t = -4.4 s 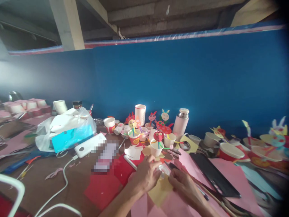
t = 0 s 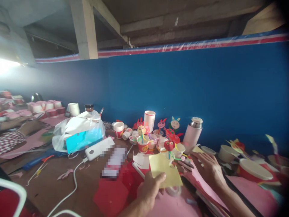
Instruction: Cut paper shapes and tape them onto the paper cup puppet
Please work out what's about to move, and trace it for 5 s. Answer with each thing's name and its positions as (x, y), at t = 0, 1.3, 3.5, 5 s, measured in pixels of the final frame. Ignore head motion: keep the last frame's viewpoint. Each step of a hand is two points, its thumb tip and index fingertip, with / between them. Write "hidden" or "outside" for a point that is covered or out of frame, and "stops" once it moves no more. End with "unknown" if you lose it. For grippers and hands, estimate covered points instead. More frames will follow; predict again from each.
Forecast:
yellow paper sheet: hidden (150, 156) (183, 202) (166, 183)
black-handled scissors: hidden (214, 207) (227, 179) (198, 201)
black and silver marker: hidden (199, 190) (178, 176) (180, 214)
right hand: (192, 157)/(189, 154) (227, 216)/(215, 211) (221, 189)/(207, 172) (191, 183)/(186, 185)

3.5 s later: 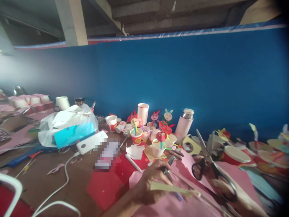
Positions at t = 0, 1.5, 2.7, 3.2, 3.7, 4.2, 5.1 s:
yellow paper sheet: (171, 189) (155, 173) (149, 158) (150, 155) (151, 156) (154, 159) (149, 150)
black-handled scissors: (212, 166) (185, 187) (185, 184) (185, 184) (185, 184) (183, 181) (179, 178)
black and silver marker: (168, 165) (168, 199) (176, 194) (178, 194) (179, 195) (180, 197) (171, 202)
left hand: (173, 192)/(174, 189) (156, 174)/(163, 184) (151, 161)/(159, 165) (153, 160)/(156, 161) (154, 162)/(160, 163) (157, 163)/(161, 163) (152, 154)/(152, 156)
right hand: (205, 175)/(194, 161) (178, 171)/(174, 173) (205, 191)/(212, 207) outside outside/(234, 216) (169, 182)/(175, 193) (181, 179)/(180, 184)

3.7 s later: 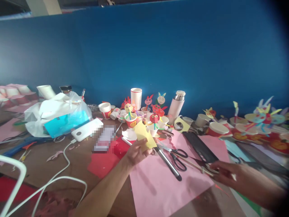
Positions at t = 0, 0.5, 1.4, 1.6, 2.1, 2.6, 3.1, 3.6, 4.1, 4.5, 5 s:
yellow paper sheet: (144, 136) (147, 138) (143, 131) (142, 132) (143, 133) (141, 131) (148, 135) (156, 142) (158, 127) (152, 127) (137, 120)
black-handled scissors: (174, 154) (172, 153) (169, 151) (173, 155) (173, 154) (179, 153) (181, 141) (178, 141) (176, 131) (155, 139) (159, 141)
black and silver marker: (168, 163) (169, 164) (161, 171) stops
left hand: (147, 140)/(152, 140) (150, 141)/(154, 141) (145, 134)/(146, 136) (146, 135)/(147, 135) (147, 135)/(146, 135) (144, 133)/(144, 134) (151, 139)/(151, 140) (158, 145)/(159, 150) (149, 135)/(149, 141) (153, 137)/(157, 141) (137, 128)/(135, 133)
right hand: (213, 175)/(210, 172) (161, 155)/(166, 162) (171, 152)/(170, 156) (176, 147)/(174, 150) (179, 155)/(174, 151) (184, 157)/(178, 153) (175, 149)/(173, 145) (170, 149)/(172, 140) (172, 135)/(174, 127) (156, 144)/(154, 137) (159, 151)/(155, 144)

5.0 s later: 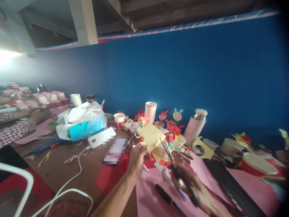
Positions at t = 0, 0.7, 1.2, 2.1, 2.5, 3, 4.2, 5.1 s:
yellow paper sheet: (151, 136) (148, 137) (159, 148) (161, 148) (160, 146) (160, 150) (162, 148) (162, 149)
black-handled scissors: (175, 166) (166, 172) stops
left hand: (150, 145)/(148, 151) (146, 143)/(143, 145) (157, 151)/(154, 155) (159, 153)/(156, 156) (158, 153)/(157, 156) (156, 152)/(156, 156) (158, 154)/(156, 158) (158, 154)/(156, 158)
right hand: (175, 181)/(170, 168) (168, 188)/(163, 179) (167, 183)/(160, 174) stops

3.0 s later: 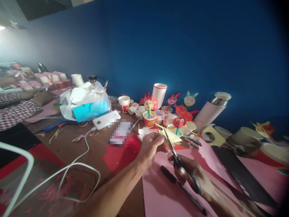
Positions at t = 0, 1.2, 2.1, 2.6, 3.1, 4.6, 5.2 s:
yellow paper sheet: (170, 135) (172, 133) (173, 134) (173, 134) (176, 135) (176, 136) (174, 138)
left hand: (166, 137)/(164, 140) (167, 138)/(165, 142) (168, 139)/(164, 142) (167, 140)/(164, 143) (167, 142)/(163, 143) (163, 142)/(162, 144) (163, 142)/(160, 143)
right hand: (177, 168)/(168, 160) (177, 168)/(168, 158) (178, 166)/(168, 158) (178, 168)/(169, 160) (178, 167)/(169, 160) (180, 170)/(171, 165) (179, 170)/(171, 166)

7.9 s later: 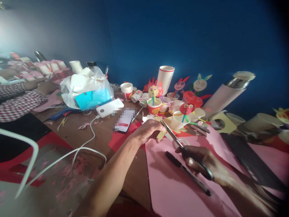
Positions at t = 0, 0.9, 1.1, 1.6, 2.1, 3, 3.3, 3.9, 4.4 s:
yellow paper sheet: (162, 134) (173, 126) (170, 130) (174, 132) (177, 131) (176, 132) (175, 133) stops
black-handled scissors: (184, 149) (195, 140) (198, 135) (197, 135) (199, 136) (204, 132) (199, 140) (190, 152) hidden
left hand: (165, 130)/(161, 133) (169, 124)/(166, 129) (168, 121)/(167, 127) (168, 121)/(165, 126) (185, 137)/(182, 143) (177, 130)/(172, 134) (176, 126)/(170, 130) (173, 128)/(169, 130) (173, 129)/(169, 130)
right hand: (186, 160)/(176, 155) (198, 149)/(186, 142) (197, 144)/(189, 139) (191, 143)/(189, 131) (187, 145)/(189, 133) (196, 139)/(193, 130) unknown

